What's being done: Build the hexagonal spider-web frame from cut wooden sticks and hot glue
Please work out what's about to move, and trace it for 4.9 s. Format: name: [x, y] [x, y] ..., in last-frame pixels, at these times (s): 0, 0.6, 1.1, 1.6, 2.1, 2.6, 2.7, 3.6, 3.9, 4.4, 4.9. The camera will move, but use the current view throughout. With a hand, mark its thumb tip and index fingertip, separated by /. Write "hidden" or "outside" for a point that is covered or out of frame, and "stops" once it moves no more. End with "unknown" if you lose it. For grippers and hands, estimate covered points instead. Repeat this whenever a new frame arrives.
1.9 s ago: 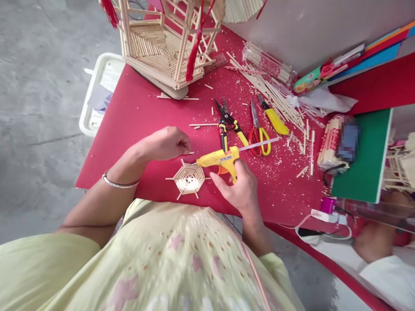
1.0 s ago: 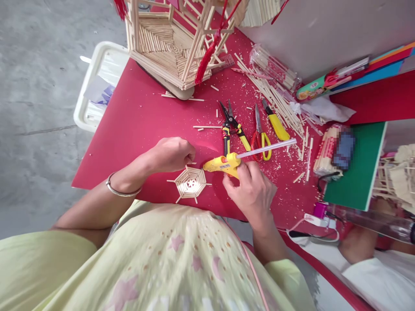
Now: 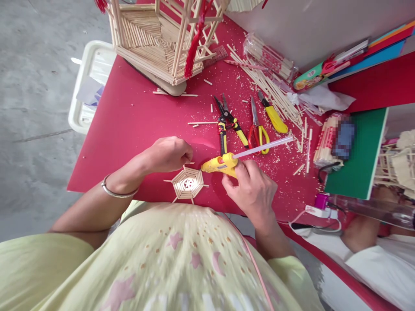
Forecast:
yellow hot glue gun: [223, 164] [214, 161] [214, 160] [214, 162] [215, 163] [217, 165] [218, 165] [229, 172] [232, 172] [231, 172] [252, 173]
short wooden stick: [189, 162] [187, 162] [187, 162] [188, 162] [188, 163] [189, 164] [189, 164] [195, 166] stops
left hand: [184, 158]/[188, 163] [184, 155]/[188, 160] [184, 155]/[188, 159] [185, 156]/[188, 162] [188, 157]/[190, 162] [191, 158]/[194, 161] [191, 159]/[195, 162] [192, 162]/[195, 166] stops
right hand: [232, 172]/[234, 162] [217, 170]/[222, 166] [217, 170]/[221, 166] [218, 171]/[222, 167] [218, 172]/[222, 170] [220, 173]/[223, 171] [220, 173]/[224, 170] [232, 179]/[235, 177] [233, 179]/[237, 177] [232, 179]/[236, 177] [243, 179]/[252, 177]

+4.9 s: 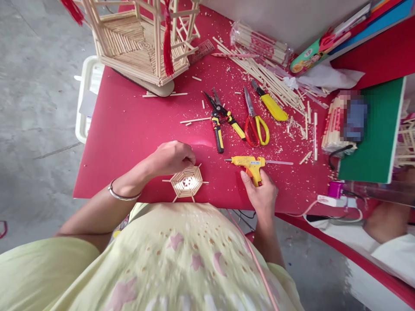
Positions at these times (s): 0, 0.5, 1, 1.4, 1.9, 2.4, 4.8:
left hand: [188, 162]/[192, 167] [191, 161]/[194, 167] [192, 162]/[194, 168] [188, 156]/[188, 161] [178, 158]/[183, 163] [177, 162]/[182, 167] [180, 165]/[184, 167]
right hand: [242, 174]/[253, 170] [208, 181]/[205, 174] [203, 183]/[200, 176] [204, 183]/[200, 176] [202, 166]/[197, 168] [187, 167]/[186, 169] unknown

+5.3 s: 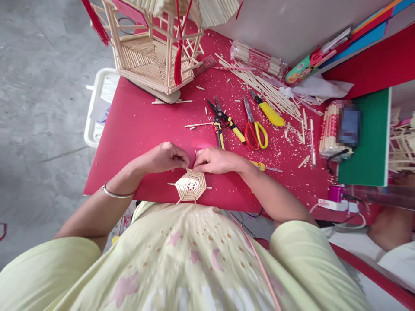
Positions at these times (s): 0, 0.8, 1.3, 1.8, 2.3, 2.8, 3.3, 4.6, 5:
hexagonal stick web frame: [191, 186] [190, 185] [190, 185] [190, 184] [191, 179] [189, 172] [190, 167] stops
longer wooden stick: [198, 124] [198, 124] [198, 124] [198, 124] [198, 124] [198, 124] [199, 125] [186, 148] [188, 144]
left hand: [184, 165]/[187, 167] [187, 165]/[187, 167] [188, 165]/[187, 167] [188, 165]/[187, 166] [189, 159]/[188, 158] [182, 162]/[182, 162] [188, 130]/[187, 129] [174, 146]/[180, 150] [177, 143]/[182, 146]

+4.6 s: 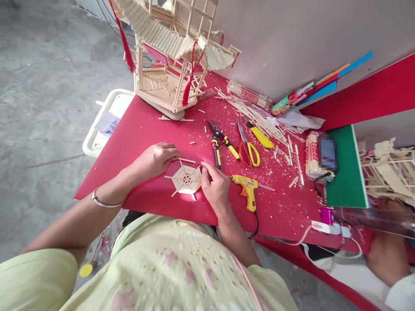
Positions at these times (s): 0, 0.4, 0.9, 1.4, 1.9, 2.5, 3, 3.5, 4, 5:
black and yellow cutting pliers: [219, 139] [219, 139] [218, 140] [234, 133] [224, 147] [213, 138] [212, 139] [213, 137] [212, 139] [210, 140]
longer wooden stick: [185, 160] [187, 156] [184, 143] [195, 135] [204, 126] [204, 133] [205, 132] [206, 131] [203, 131] [201, 130]
left hand: [175, 156]/[179, 161] [178, 154]/[182, 156] [187, 151]/[183, 148] [202, 142]/[195, 141] [212, 134]/[212, 112] [209, 139]/[213, 117] [209, 139]/[216, 121] [211, 137]/[216, 118] [208, 138]/[214, 122] [207, 139]/[211, 120]
right hand: [206, 169]/[200, 162] [214, 165]/[212, 156] [215, 154]/[228, 141] [239, 134]/[228, 136] [218, 163]/[215, 147] [212, 160]/[227, 133] [210, 159]/[214, 144] [212, 157]/[225, 133] [210, 160]/[217, 140] [209, 158]/[214, 142]

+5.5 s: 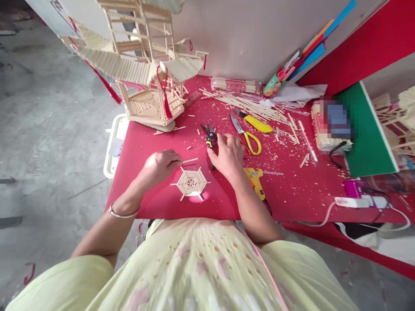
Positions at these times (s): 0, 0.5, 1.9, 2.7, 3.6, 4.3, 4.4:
longer wooden stick: [188, 161] [187, 166] [188, 169] stops
right hand: [210, 148]/[216, 135] [195, 163]/[193, 166] [203, 170]/[195, 169] stops

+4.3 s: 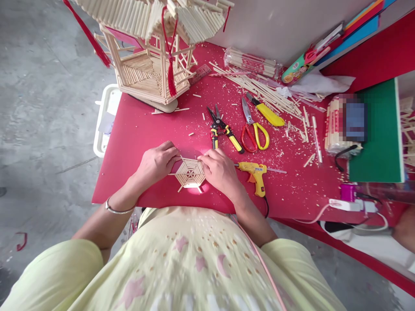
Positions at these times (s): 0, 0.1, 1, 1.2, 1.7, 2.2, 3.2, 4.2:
left hand: [178, 155]/[179, 159] [177, 155]/[179, 159] [177, 155]/[178, 158] [178, 154]/[178, 156] [179, 155]/[178, 157] [181, 155]/[182, 157] [183, 155]/[183, 157] [186, 154]/[188, 156]
right hand: [206, 162]/[196, 160] [206, 162]/[197, 160] [206, 162]/[197, 160] [208, 163]/[197, 158] [210, 161]/[202, 152] [211, 159]/[202, 155] [209, 161]/[201, 157] [207, 162]/[204, 162]

